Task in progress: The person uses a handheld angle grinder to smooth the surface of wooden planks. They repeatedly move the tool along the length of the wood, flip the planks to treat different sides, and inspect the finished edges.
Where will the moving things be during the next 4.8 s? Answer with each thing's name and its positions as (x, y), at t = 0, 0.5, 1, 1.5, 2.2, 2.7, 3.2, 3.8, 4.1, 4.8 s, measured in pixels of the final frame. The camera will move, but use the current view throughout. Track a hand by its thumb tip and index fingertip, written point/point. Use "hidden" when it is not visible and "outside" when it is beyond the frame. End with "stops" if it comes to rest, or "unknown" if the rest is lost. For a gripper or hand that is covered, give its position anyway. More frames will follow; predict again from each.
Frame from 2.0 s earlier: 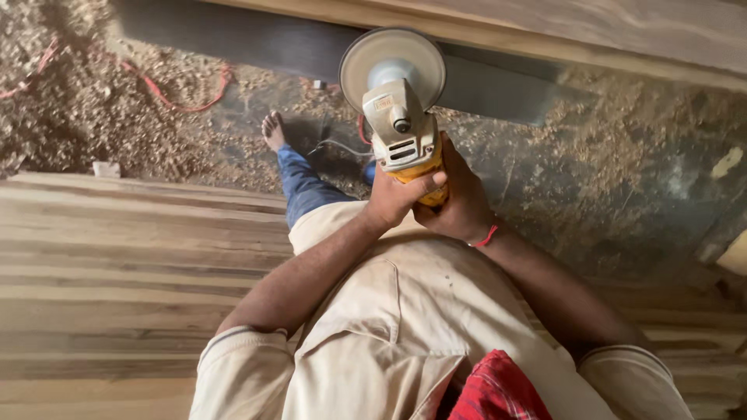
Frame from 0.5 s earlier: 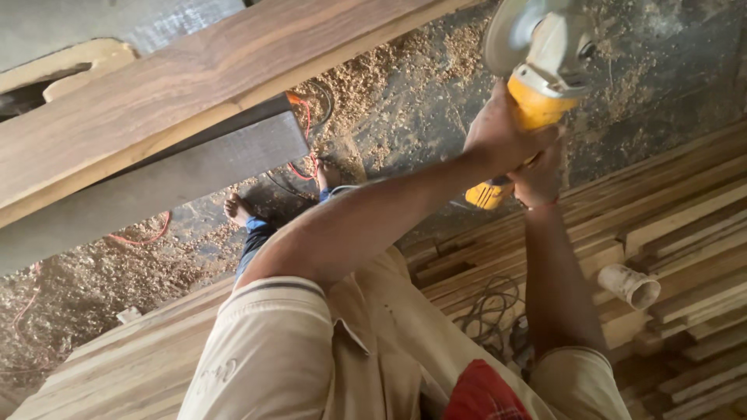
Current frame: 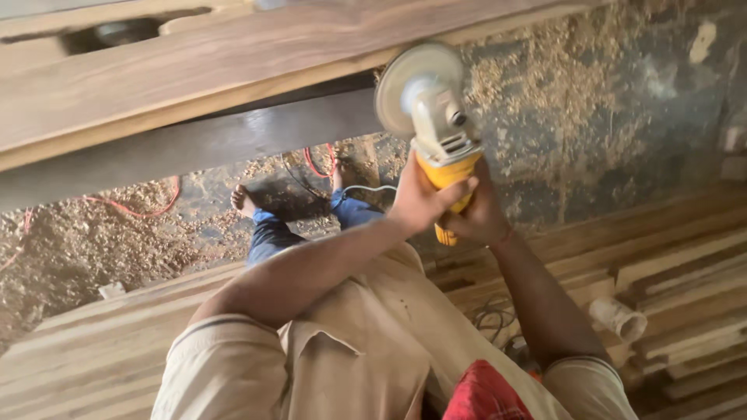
yellow angle grinder: (444, 146) (268, 212) (77, 267) outside outside (234, 229) (506, 190) (530, 234) (532, 231) (569, 275)
long notched wooden plank: (222, 72) (222, 72) (222, 72) (222, 72) (222, 72) (222, 72) (222, 72) (222, 72) (119, 106) (172, 83)
left hand: (470, 185)/(445, 142) (315, 245)/(300, 206) (134, 274)/(126, 238) outside outside (256, 249)/(259, 216) (529, 215)/(532, 195) (290, 211)/(279, 181) (88, 179)/outside (190, 135)/(128, 69)
right hand: (435, 209)/(457, 145) (293, 272)/(268, 218) (131, 309)/(34, 273) (22, 326)/outside outside (260, 283)/(244, 199) (515, 250)/(516, 183) (515, 272)/(513, 237) (521, 271)/(510, 247) (538, 318)/(540, 287)

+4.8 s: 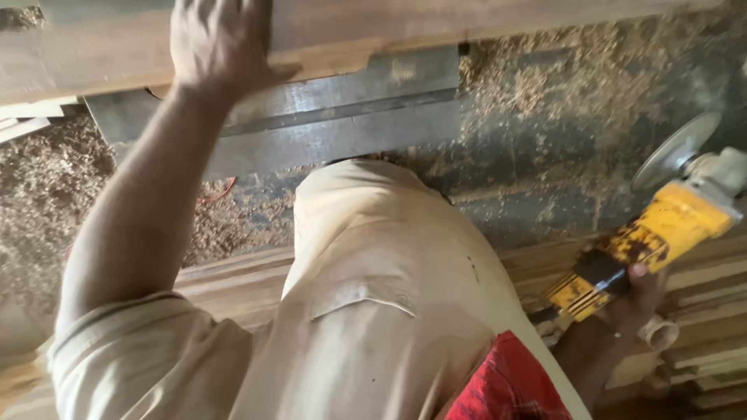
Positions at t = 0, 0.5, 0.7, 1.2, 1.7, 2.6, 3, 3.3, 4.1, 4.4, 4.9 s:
yellow angle grinder: (665, 228) (638, 166) (583, 110) (439, 104) (179, 117) (335, 103) (550, 79) (681, 59) (702, 91) (598, 102) (322, 131)
long notched wooden plank: (274, 37) (258, 51) (285, 41) (392, 64) stops
left hand: (297, 75)/(260, 1) (304, 92)/(260, 48) (315, 72)/(286, 46) (464, 116)/(477, 108) (165, 111)/(201, 89) (343, 101)/(356, 85) (577, 79)/(570, 74) (717, 61)/(677, 66) (727, 101)/(690, 98) (624, 115)/(601, 105) (333, 131)/(340, 115)
right hand: (633, 273)/(628, 246) (616, 208)/(615, 174) (568, 159)/(574, 107) (443, 163)/(441, 100) (203, 152)/(174, 86) (359, 151)/(357, 80) (556, 131)/(571, 67) (687, 109)/(710, 55) (701, 137)/(717, 96) (612, 154)/(628, 91) (352, 180)/(341, 105)

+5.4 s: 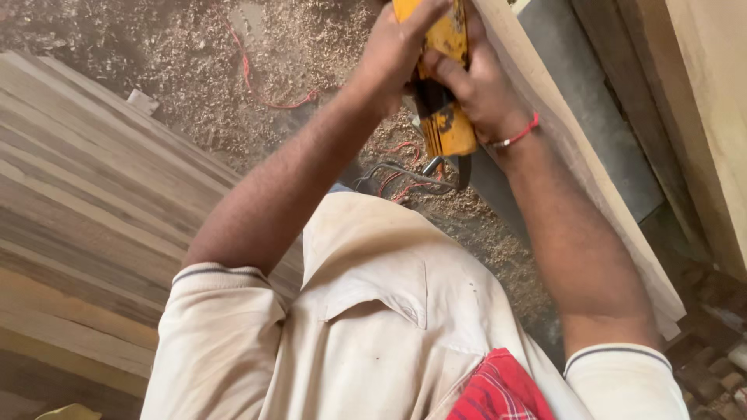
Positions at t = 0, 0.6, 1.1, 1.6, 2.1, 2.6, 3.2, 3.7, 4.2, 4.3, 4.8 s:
yellow angle grinder: (434, 41) (438, 35) (510, 95) (619, 267) (671, 356) (647, 374) (611, 283) (496, 84) (517, 55) (580, 114) (727, 379)
long notched wooden plank: (543, 128) (543, 128) (543, 128) (543, 128) (543, 128) (543, 128) (543, 128) (543, 128) (543, 128) (543, 128) (513, 110)
left hand: (442, 4)/(442, 7) (450, 24)/(450, 17) (536, 100)/(531, 90) (642, 287)/(625, 274) (571, 286)/(614, 249) (547, 221)/(593, 154) (597, 309)/(568, 285) (494, 93)/(489, 89) (483, 205)/(465, 87) (503, 253)/(515, 139) (574, 211)/(621, 154)
right hand: (430, 67)/outside (439, 78)/(458, 24) (495, 146)/(528, 91) (597, 300)/(623, 271) (672, 366)/(673, 345) (636, 387)/(638, 367) (601, 310)/(619, 277) (492, 126)/(506, 79) (490, 127)/(502, 57) (551, 173)/(575, 106) (678, 396)/(684, 361)

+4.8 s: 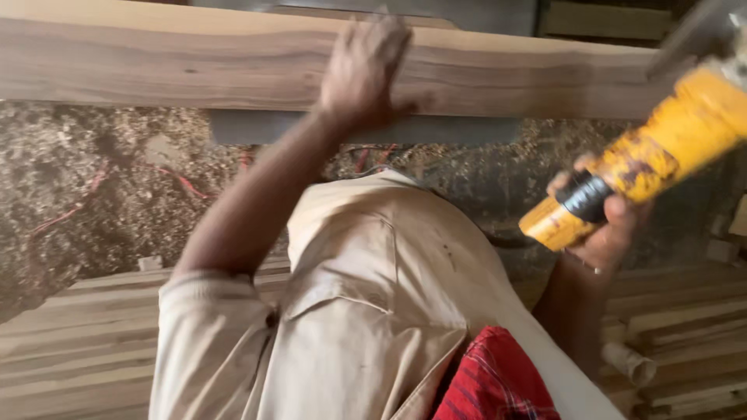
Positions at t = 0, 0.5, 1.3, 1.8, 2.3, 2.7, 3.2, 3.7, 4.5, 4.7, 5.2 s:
yellow angle grinder: (659, 146) (707, 242) (684, 288) (656, 359) (667, 361) (697, 365) outside (723, 318) (685, 306) (675, 269) (672, 278)
long notched wooden plank: (350, 68) (334, 95) (310, 136) (394, 175) (405, 180) (467, 183) (438, 38) (284, 34) (259, 46) (258, 31) (365, 41)
right hand: (615, 204)/(615, 159) (673, 269)/(669, 234) (680, 308)/(664, 279) (647, 378)/(641, 348) (633, 375)/(630, 350) (672, 384)/(681, 366) (699, 373)/(710, 354) (697, 331)/(710, 314) (705, 298)/(718, 281) (710, 289)/(725, 273) (699, 244)/(721, 227)

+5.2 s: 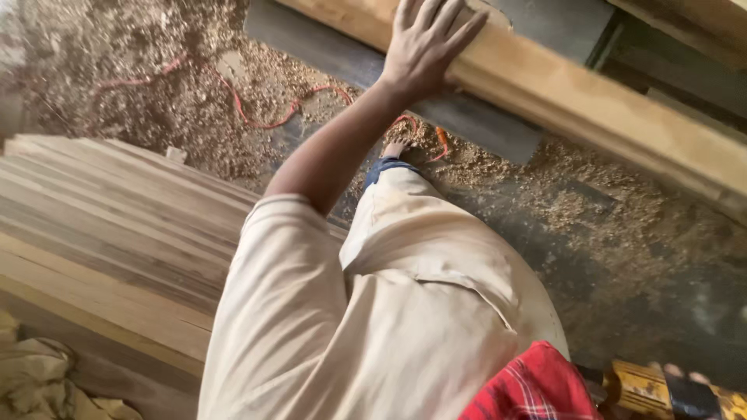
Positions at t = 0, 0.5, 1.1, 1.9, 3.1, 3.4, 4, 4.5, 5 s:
yellow angle grinder: (683, 394) (715, 291) (601, 144) (200, 82) (197, 60) (277, 86) (164, 53) (347, 91) (508, 138)
left hand: (453, 88)/(483, 9) (545, 168)/(544, 94) (528, 198)/(512, 156) (211, 91)/(215, 70) (211, 74)/(219, 58) (284, 97)/(287, 79) (180, 68)/(189, 57) (369, 109)/(363, 92) (531, 162)/(519, 134)
right hand: (727, 375)/outside (710, 302)/(716, 275) (570, 155)/(639, 118) (226, 149)/(221, 52) (217, 129)/(221, 37) (280, 152)/(302, 68) (197, 125)/(187, 29) (357, 158)/(374, 68) (487, 196)/(524, 122)

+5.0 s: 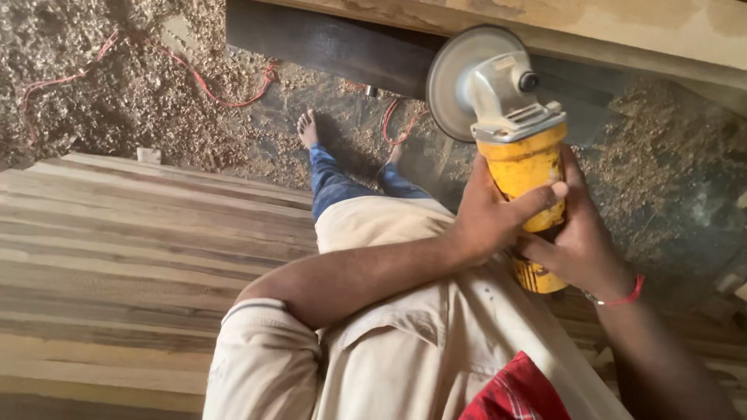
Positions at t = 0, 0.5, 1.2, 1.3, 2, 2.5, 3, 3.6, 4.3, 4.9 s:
yellow angle grinder: (518, 157) (307, 153) outside (10, 146) (352, 136) (651, 167) outside (486, 147) (23, 154) (121, 171)
left hand: (551, 189)/(528, 146) (349, 177)/(337, 144) outside/(22, 115) (30, 158)/(47, 121) (389, 170)/(384, 143) (693, 200)/(668, 164) outside (529, 176)/(515, 140) (3, 163)/(38, 118) (162, 200)/(171, 161)
right hand: (501, 237)/(537, 137) (342, 233)/(346, 119) (92, 209)/(1, 89) (107, 215)/(21, 99) (388, 231)/(399, 113) (633, 245)/(700, 145) (724, 236)/outside (499, 230)/(524, 121) (110, 206)/(30, 90) (174, 234)/(119, 161)

